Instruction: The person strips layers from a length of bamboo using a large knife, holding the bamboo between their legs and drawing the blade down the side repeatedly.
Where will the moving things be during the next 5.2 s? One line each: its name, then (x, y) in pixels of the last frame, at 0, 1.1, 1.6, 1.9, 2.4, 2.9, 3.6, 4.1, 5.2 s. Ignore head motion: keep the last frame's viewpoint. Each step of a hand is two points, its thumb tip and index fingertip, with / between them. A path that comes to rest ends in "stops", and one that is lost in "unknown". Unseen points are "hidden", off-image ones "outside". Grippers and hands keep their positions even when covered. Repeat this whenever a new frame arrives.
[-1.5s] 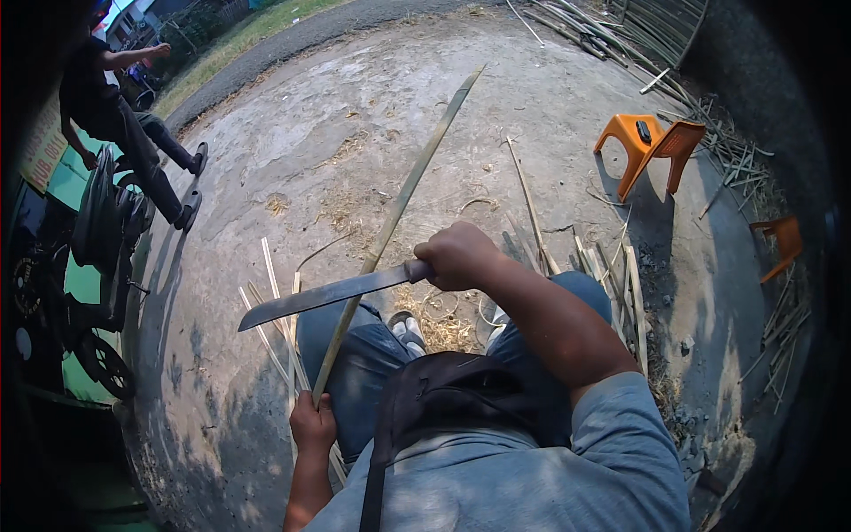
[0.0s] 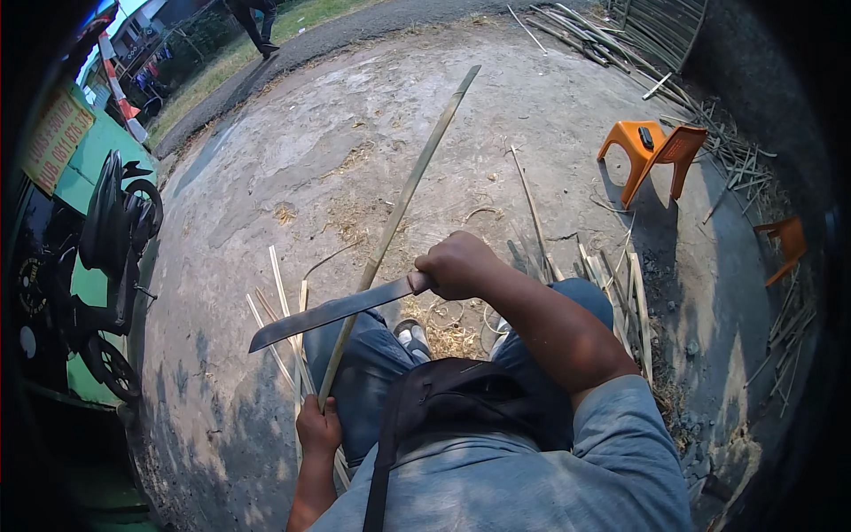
large steel machete: (342, 307) (372, 201) (337, 294) (368, 207) (348, 283) (352, 242) (359, 217) (343, 260) (355, 240)
long green bamboo strip: (391, 231) (387, 242) (389, 238) (388, 243) (385, 248) (385, 245) stops
right hand: (437, 277)/(436, 271) (454, 237)/(456, 234) (437, 278)/(437, 271) (453, 239)/(453, 237) (446, 269)/(445, 260) (451, 261)/(448, 255) (453, 245)/(454, 243) (452, 258)/(449, 254) (452, 252)/(456, 248)

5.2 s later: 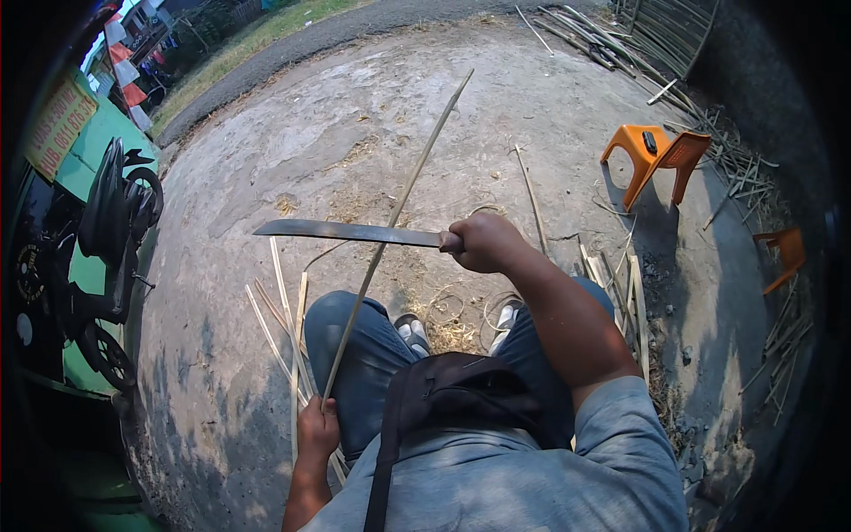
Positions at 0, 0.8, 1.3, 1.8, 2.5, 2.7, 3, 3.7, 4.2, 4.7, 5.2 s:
large steel machete: (359, 233) (351, 232) (350, 231) (346, 241) (345, 269) (386, 173) (345, 273) (342, 259) (369, 208) (341, 287) (357, 225)
right hand: (456, 247)/(460, 243) (453, 248)/(455, 242) (451, 250)/(453, 244) (450, 253)/(453, 248) (448, 259)/(449, 254) (461, 226)/(460, 225) (451, 267)/(447, 262) (443, 264)/(445, 262) (459, 239)/(460, 235) (443, 273)/(443, 267) (457, 244)/(459, 240)

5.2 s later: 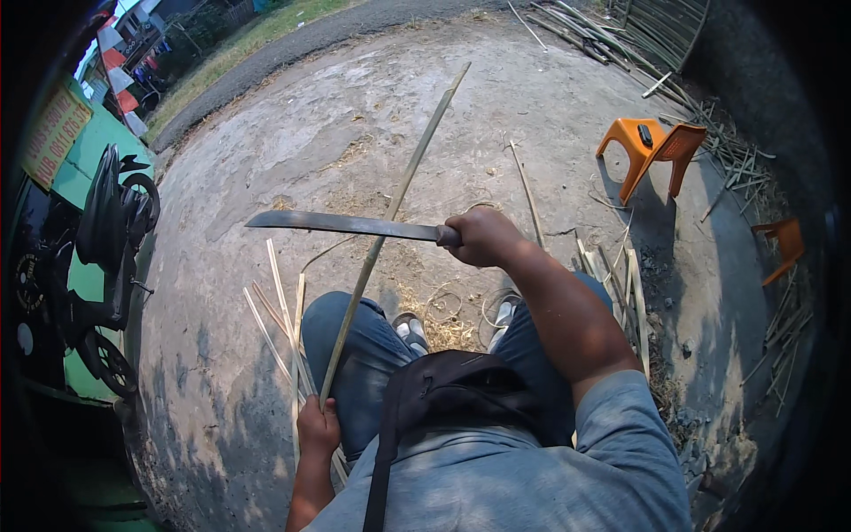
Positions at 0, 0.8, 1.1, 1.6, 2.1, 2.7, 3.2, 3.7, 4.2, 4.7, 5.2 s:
large steel machete: (352, 225) (349, 222) (348, 221) (348, 222) (347, 223) (344, 274) (349, 255) (354, 260) (353, 253) (344, 306) (342, 283)
right hand: (452, 241)/(455, 237) (446, 242)/(450, 239) (443, 243)/(449, 239) (443, 243)/(450, 238) (445, 245)/(450, 240) (448, 264)/(446, 259) (451, 259)/(449, 254) (456, 258)/(452, 253) (456, 253)/(453, 248) (442, 272)/(441, 268) (444, 271)/(440, 266)

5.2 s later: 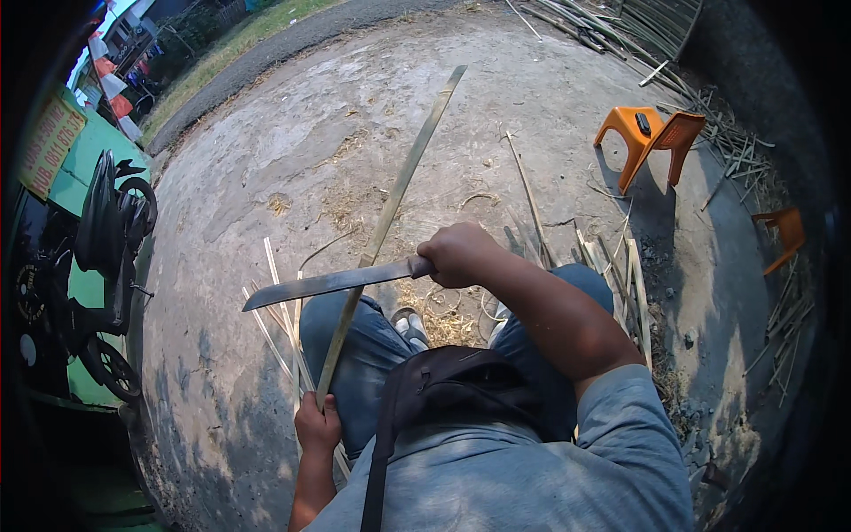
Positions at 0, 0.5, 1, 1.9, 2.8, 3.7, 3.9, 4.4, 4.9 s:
large steel machete: (338, 281) (354, 217) (345, 246) (361, 208) (357, 223) (351, 229) (341, 265) (360, 216) (342, 283)
right hand: (441, 266)/(437, 261) (452, 240)/(450, 236) (452, 243)/(448, 239) (461, 229)/(458, 226) (459, 236)/(459, 232) (457, 237)/(456, 234) (446, 255)/(444, 248) (461, 230)/(461, 225) (445, 263)/(442, 257)

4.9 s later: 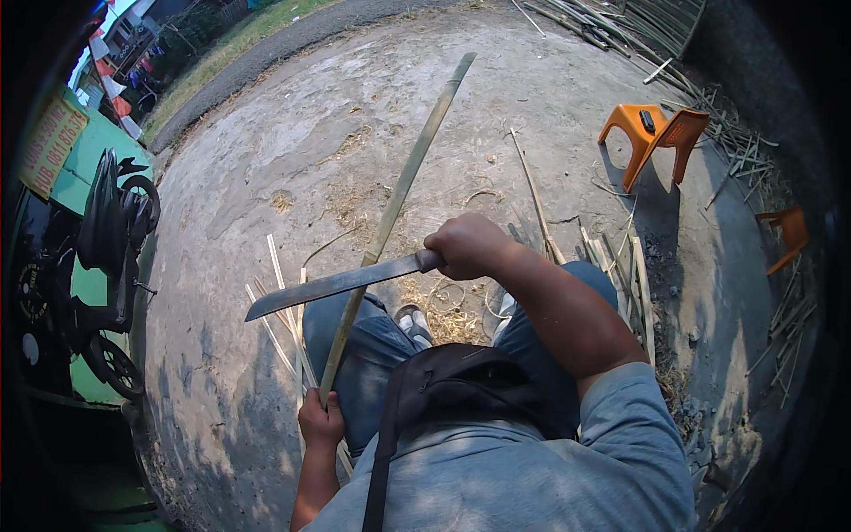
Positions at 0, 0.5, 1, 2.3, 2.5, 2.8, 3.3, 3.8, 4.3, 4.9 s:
large steel machete: (344, 281) (349, 241) (347, 264) (339, 279) (343, 285) (349, 249) (344, 260) (343, 304) (340, 256) (354, 249)
right hand: (448, 260)/(445, 255) (456, 242)/(455, 238) (453, 252)/(449, 246) (443, 265)/(439, 260) (445, 262)/(441, 257) (455, 249)/(452, 244) (452, 249)/(446, 246) (442, 270)/(438, 266) (449, 254)/(445, 248) (462, 242)/(458, 236)

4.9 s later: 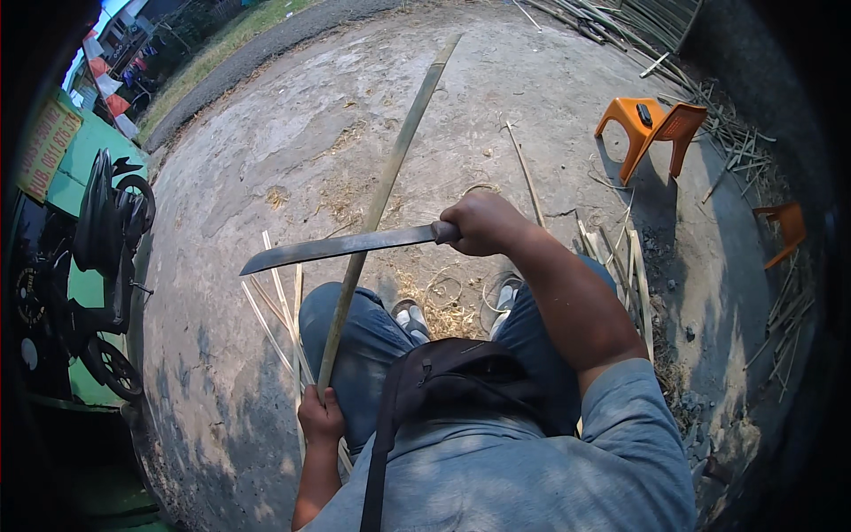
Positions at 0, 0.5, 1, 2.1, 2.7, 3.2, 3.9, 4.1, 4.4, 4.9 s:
large steel machete: (350, 245) (348, 269) (340, 277) (346, 283) (342, 283) (343, 266) (355, 266) (353, 258) (344, 281) (341, 291)
right hand: (459, 235)/(455, 230) (452, 243)/(449, 238) (443, 256)/(441, 251) (446, 254)/(442, 249) (443, 256)/(440, 250) (451, 249)/(449, 243) (464, 242)/(459, 237) (462, 242)/(456, 237) (443, 257)/(440, 251) (434, 264)/(434, 257)

